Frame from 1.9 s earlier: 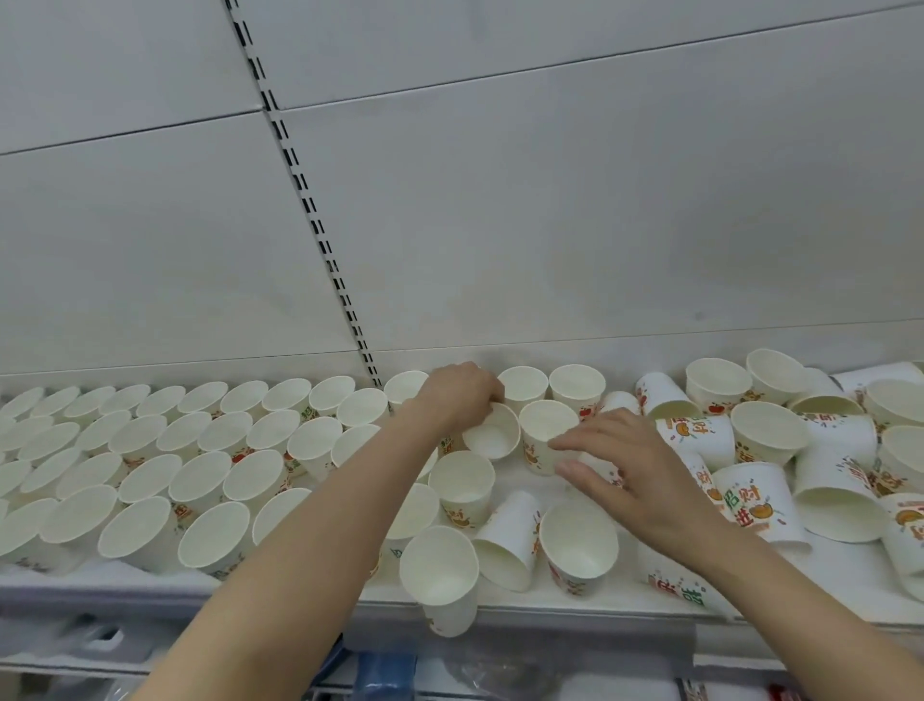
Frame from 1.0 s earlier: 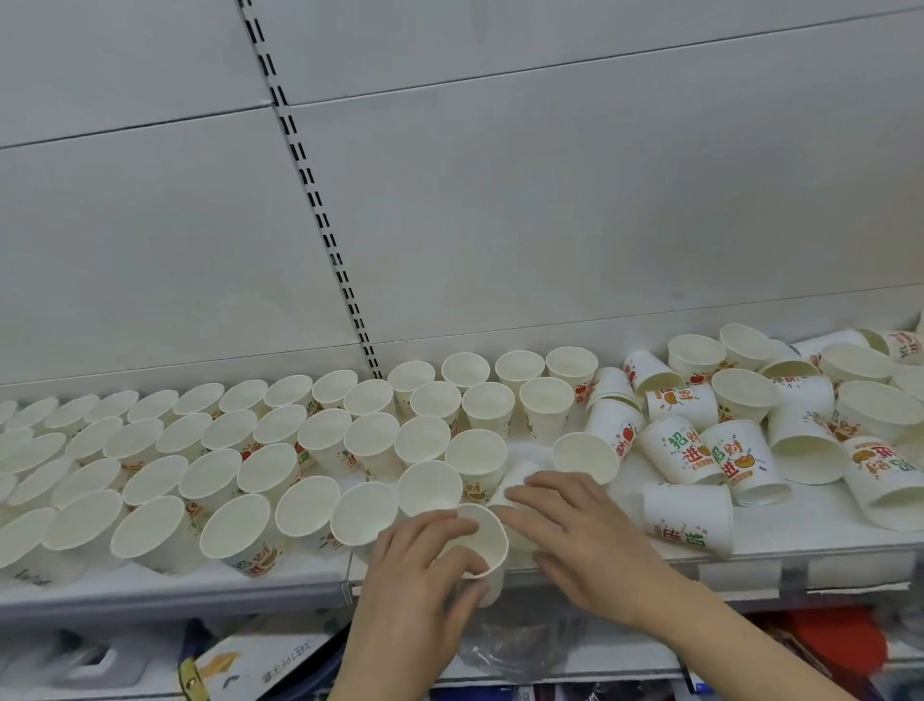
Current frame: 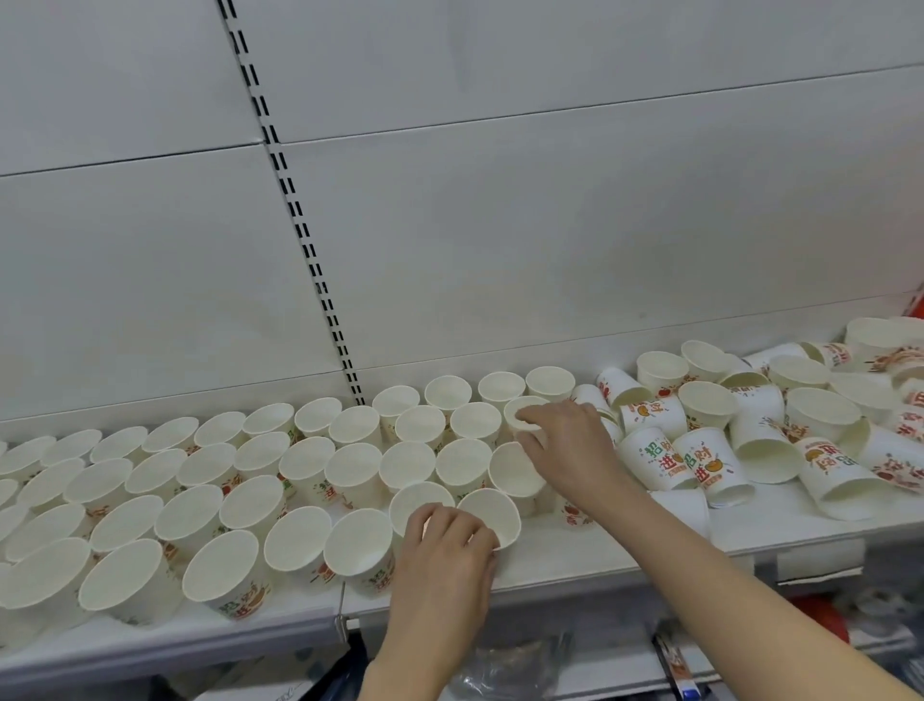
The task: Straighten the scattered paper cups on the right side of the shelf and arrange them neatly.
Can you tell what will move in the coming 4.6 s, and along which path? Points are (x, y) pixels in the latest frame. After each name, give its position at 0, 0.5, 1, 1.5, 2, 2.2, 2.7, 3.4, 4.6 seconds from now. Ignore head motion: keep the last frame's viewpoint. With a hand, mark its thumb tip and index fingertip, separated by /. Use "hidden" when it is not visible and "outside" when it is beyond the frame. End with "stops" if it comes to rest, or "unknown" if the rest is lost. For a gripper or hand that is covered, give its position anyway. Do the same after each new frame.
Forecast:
printed paper cup: (575, 509) (603, 479) (607, 486) stops
printed paper cup: (679, 513) (667, 520) (682, 502) (650, 513) stops
printed paper cup: (592, 400) (592, 400) (592, 400) (592, 400) (587, 399) (594, 410) (641, 345) (600, 373) hidden
printed paper cup: hidden hidden hidden hidden hidden hidden (643, 361) (731, 416) (610, 436)
left hand: (494, 563)/(491, 554) (597, 523)/(599, 485) (568, 420)/(566, 409) (599, 436)/(586, 403) (592, 436)/(575, 424) (594, 436)/(567, 432) (645, 347)/(642, 349) (623, 363)/(609, 376) (648, 386)/(626, 392)
right hand: (523, 429)/(518, 421) (657, 534)/(661, 480) (680, 535)/(669, 472) (662, 472)/(634, 438) (589, 402)/(607, 395) (629, 411)/(631, 399) (665, 307)/(647, 316) (761, 418)/(752, 359) (696, 401)/(698, 389)

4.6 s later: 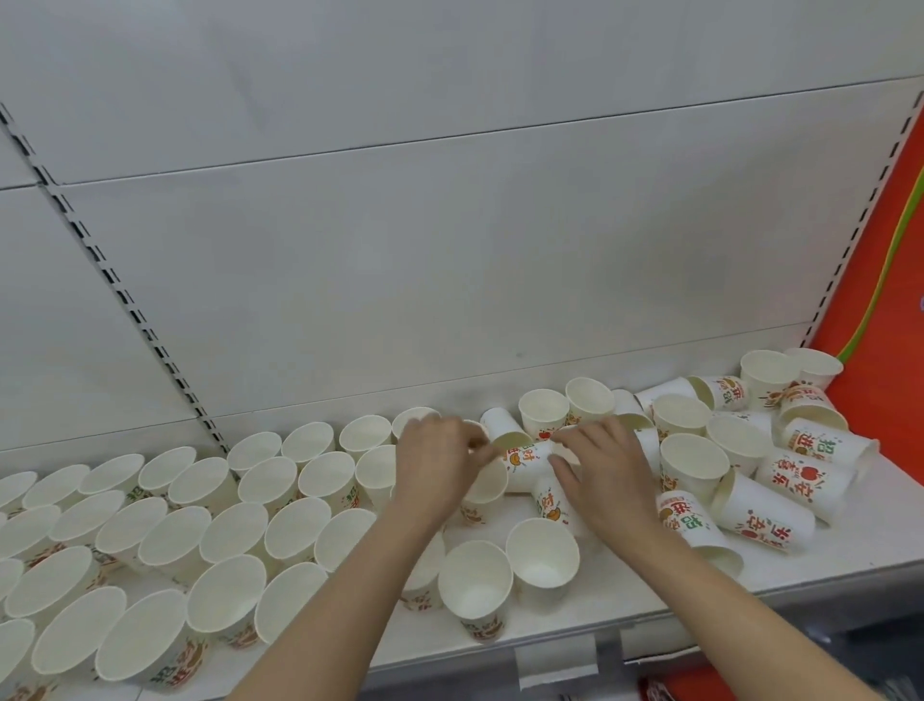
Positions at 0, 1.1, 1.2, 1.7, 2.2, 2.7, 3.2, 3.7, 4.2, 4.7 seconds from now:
printed paper cup: (543, 558) (543, 558) (543, 558) (543, 558) (543, 558) (543, 558) (530, 555) (518, 549) (506, 543) (506, 543)
printed paper cup: (484, 484) (479, 511) (479, 511) (479, 511) hidden hidden hidden hidden hidden hidden
printed paper cup: (528, 463) (541, 485) (543, 485) (529, 456) (511, 445) hidden hidden hidden hidden hidden
printed paper cup: (642, 448) (588, 460) (598, 468) (594, 461) (572, 450) (566, 439) stops
printed paper cup: (696, 532) hidden hidden hidden hidden (720, 533) (703, 545) (596, 536) (625, 543) (625, 543)
left hand: (501, 438)/(485, 442) (548, 476)/(572, 455) (551, 488)/(575, 461) (538, 449)/(533, 442) (583, 489)/(563, 478) (552, 487)/(544, 488) (587, 586)/(566, 528) (587, 599)/(578, 506) (608, 466)/(572, 467) (616, 490)/(611, 486)
right hand: (555, 453)/(559, 439) (590, 432)/(584, 434) (604, 437)/(601, 437) (608, 488)/(606, 478) (588, 466)/(584, 449) (680, 543)/(699, 493) (677, 579)/(716, 521) (563, 545)/(573, 496) (707, 495)/(711, 464) (720, 485)/(707, 482)

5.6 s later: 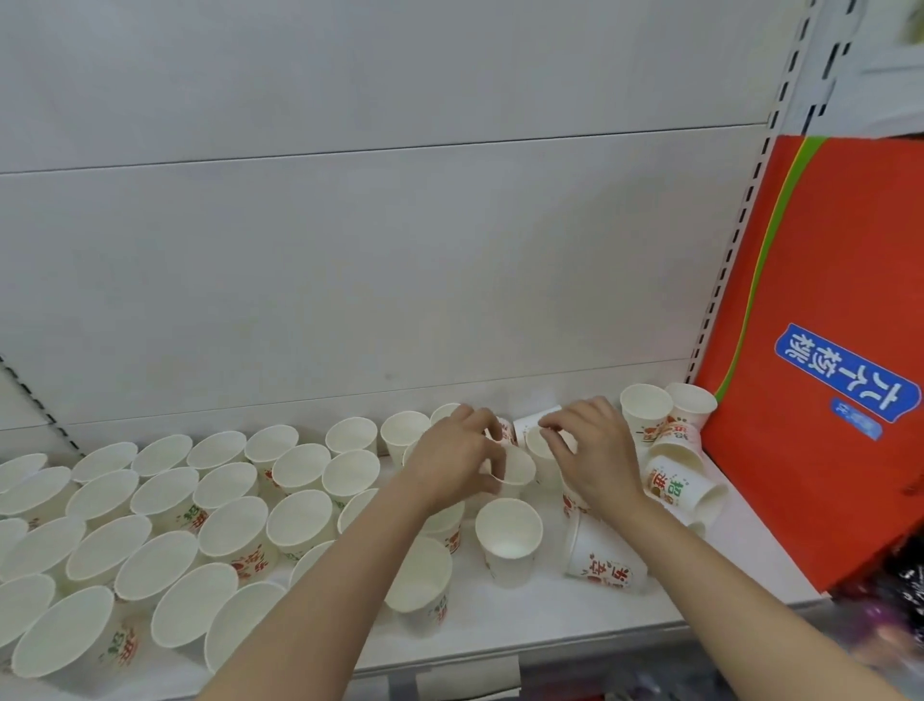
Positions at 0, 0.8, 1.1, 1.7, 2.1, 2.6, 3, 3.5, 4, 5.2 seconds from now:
printed paper cup: (603, 554) (603, 554) (603, 554) (603, 554) (603, 554) (594, 553) (602, 540) (543, 576) (536, 586) (536, 586)
printed paper cup: (652, 525) (652, 525) (652, 525) (652, 525) (652, 525) (652, 525) (652, 525) (652, 525) (654, 526) (598, 559)
printed paper cup: (683, 489) (683, 489) (683, 489) (683, 489) (683, 489) (683, 489) (683, 489) (683, 489) (683, 489) (666, 501)
printed paper cup: (508, 470) (489, 487) (489, 487) (500, 489) hidden hidden hidden hidden hidden hidden
printed paper cup: (540, 423) (540, 423) (540, 423) (539, 403) (535, 418) stops
left hand: (503, 484)/(502, 472) (480, 428)/(486, 430) (474, 418)/(478, 422) (528, 456)/(517, 442) (544, 468)/(553, 455) (572, 507)/(560, 490) (496, 590)/(506, 565) (501, 544)/(517, 528) (586, 495)/(589, 492) (612, 463)/(615, 458)
right hand: (547, 428)/(547, 427) (571, 407)/(571, 413) (567, 407)/(570, 416) (545, 405)/(544, 411) (570, 423)/(569, 423) (589, 603)/(599, 529) (591, 570)/(623, 509) (534, 617)/(577, 544) (655, 552)/(685, 539) (661, 522)/(707, 467)

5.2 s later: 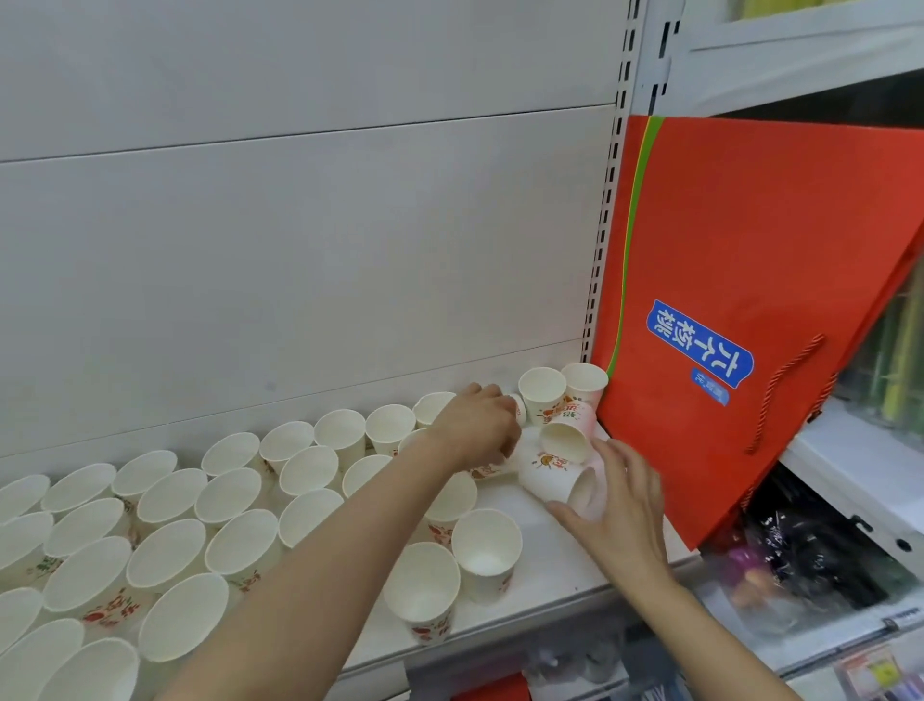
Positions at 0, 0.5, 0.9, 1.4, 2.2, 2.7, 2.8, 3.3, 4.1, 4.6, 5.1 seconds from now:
printed paper cup: (423, 590) (423, 590) (423, 590) (423, 590) (423, 590) (423, 590) (423, 590) (423, 590) (436, 575) (442, 571) (439, 587)
printed paper cup: (559, 481) (563, 478) (554, 500) (557, 510) stops
printed paper cup: (567, 431) (567, 431) (567, 431) (570, 434) (573, 445) (540, 454) (533, 461) (532, 453) stops
printed paper cup: (585, 384) (585, 384) (585, 384) (585, 384) (585, 384) (585, 384) (585, 384) (579, 385) (599, 477) (606, 486) (608, 493)
printed paper cup: (498, 451) (480, 458) stops
left hand: (505, 450)/(509, 445) (487, 454)/(470, 450) (490, 412)/(484, 390) (492, 410)/(488, 380) (529, 405)/(532, 370) (524, 399)/(531, 392) (525, 397)/(532, 393) (509, 405)/(506, 383) (474, 602)/(447, 526) (489, 593)/(457, 517) (478, 432)/(480, 416)
right hand: (548, 504)/(590, 445) (548, 494)/(570, 447) (525, 527)/(524, 453) (570, 465)/(572, 407) (569, 448)/(555, 419) (558, 436)/(553, 445) (547, 435)/(558, 452) (583, 405)/(566, 375) (608, 497)/(588, 476) (623, 520)/(610, 495) (616, 505)/(613, 491)

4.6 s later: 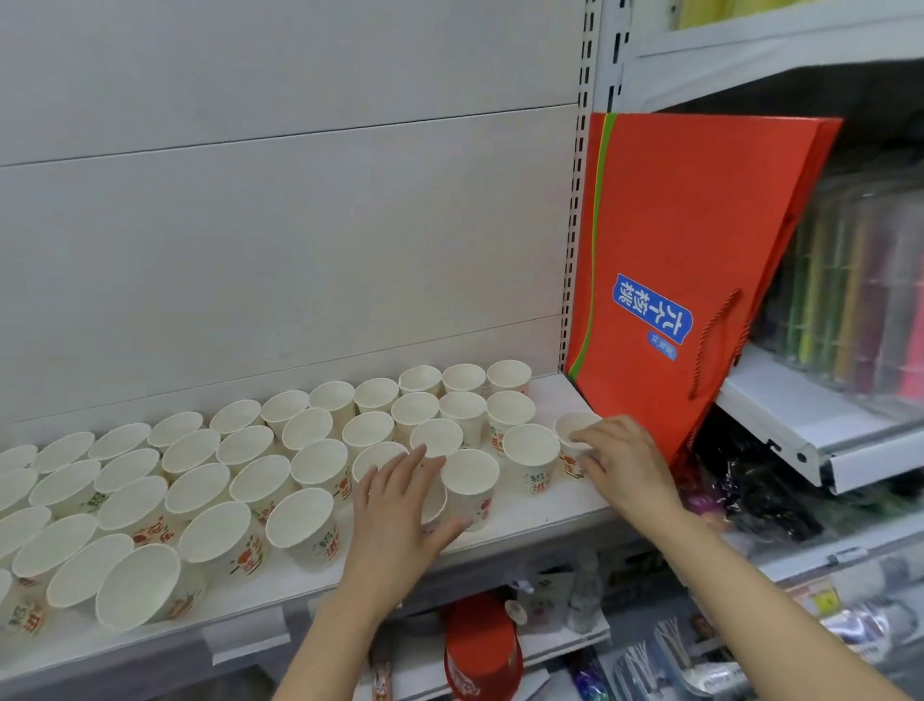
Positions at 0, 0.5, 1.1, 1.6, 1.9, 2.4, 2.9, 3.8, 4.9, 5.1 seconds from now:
printed paper cup: (511, 415) (511, 415) (511, 415) (511, 415) (511, 415) (511, 415) (511, 415) (532, 400) hidden hidden
printed paper cup: (577, 439) (578, 443) (580, 444) (580, 444) (580, 444) (580, 444) (580, 444) (575, 398) (581, 378) (581, 378)
printed paper cup: (508, 377) (508, 377) (509, 377) (539, 371) (543, 364) (551, 365) (553, 358) (562, 353) stops
printed paper cup: (463, 380) (463, 380) (474, 377) (495, 375) (513, 366) (522, 367) (526, 361) stops
left hand: (467, 513)/(443, 458) (463, 390)/(465, 377) (471, 385)/(468, 381) (483, 364)/(485, 363) (504, 370)/(507, 368) (514, 372)/(516, 369) (516, 367)/(521, 361) (531, 409)/(536, 390) (377, 396)/(385, 390) (373, 403)/(376, 396)
right hand: (590, 465)/(578, 443) (582, 449)/(580, 438) (528, 382)/(513, 375) (555, 349)/(542, 351) (566, 355)/(553, 354) (571, 357)/(560, 359) (562, 359)/(547, 354) (597, 396)/(578, 392) (460, 371)/(442, 374) (445, 381)/(430, 378)

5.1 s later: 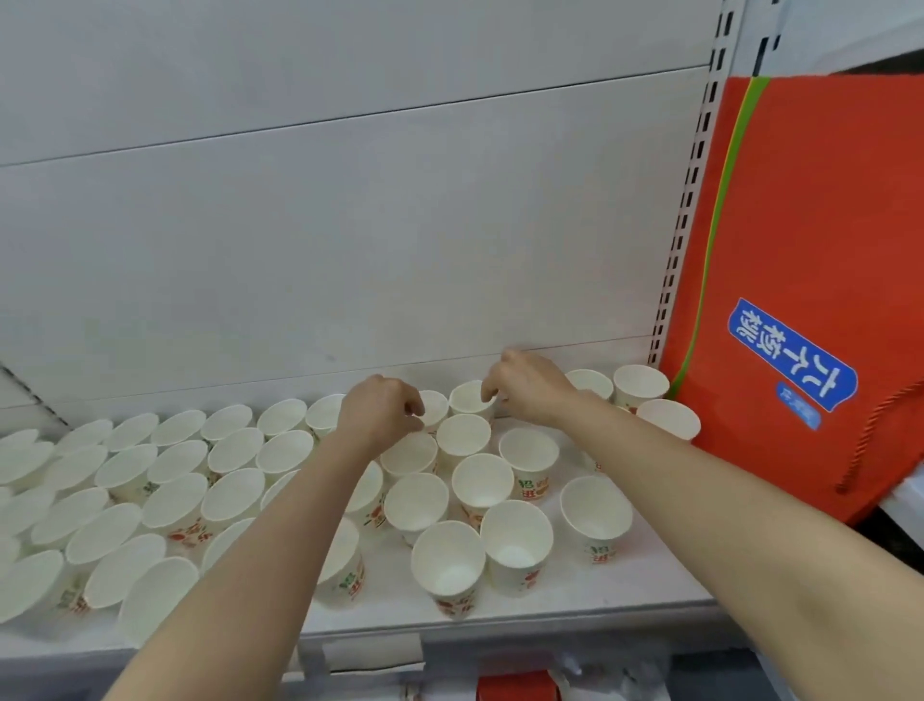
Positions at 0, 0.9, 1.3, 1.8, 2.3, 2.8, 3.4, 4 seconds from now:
printed paper cup: (472, 400) (542, 399) (545, 397) stops
printed paper cup: (528, 460) (528, 460) (528, 460) (540, 446) (550, 437) stops
printed paper cup: (429, 409) (498, 397) stops
printed paper cup: (463, 438) (463, 438) (463, 438) (487, 428) (506, 446) (510, 444) hidden hidden
left hand: (418, 420)/(422, 412) (500, 398)/(490, 402) (465, 408)/(473, 408) (473, 432)/(481, 429) (475, 436)/(498, 429) (519, 433)/(504, 433) (587, 426)/(587, 410) (566, 382)/(566, 369)
right hand: (500, 404)/(483, 398) (558, 395)/(552, 403) (551, 399)/(541, 394) (566, 440)/(555, 440) (570, 444)/(556, 438) (558, 447)/(554, 446) (678, 430)/(658, 403) (661, 387)/(658, 390)

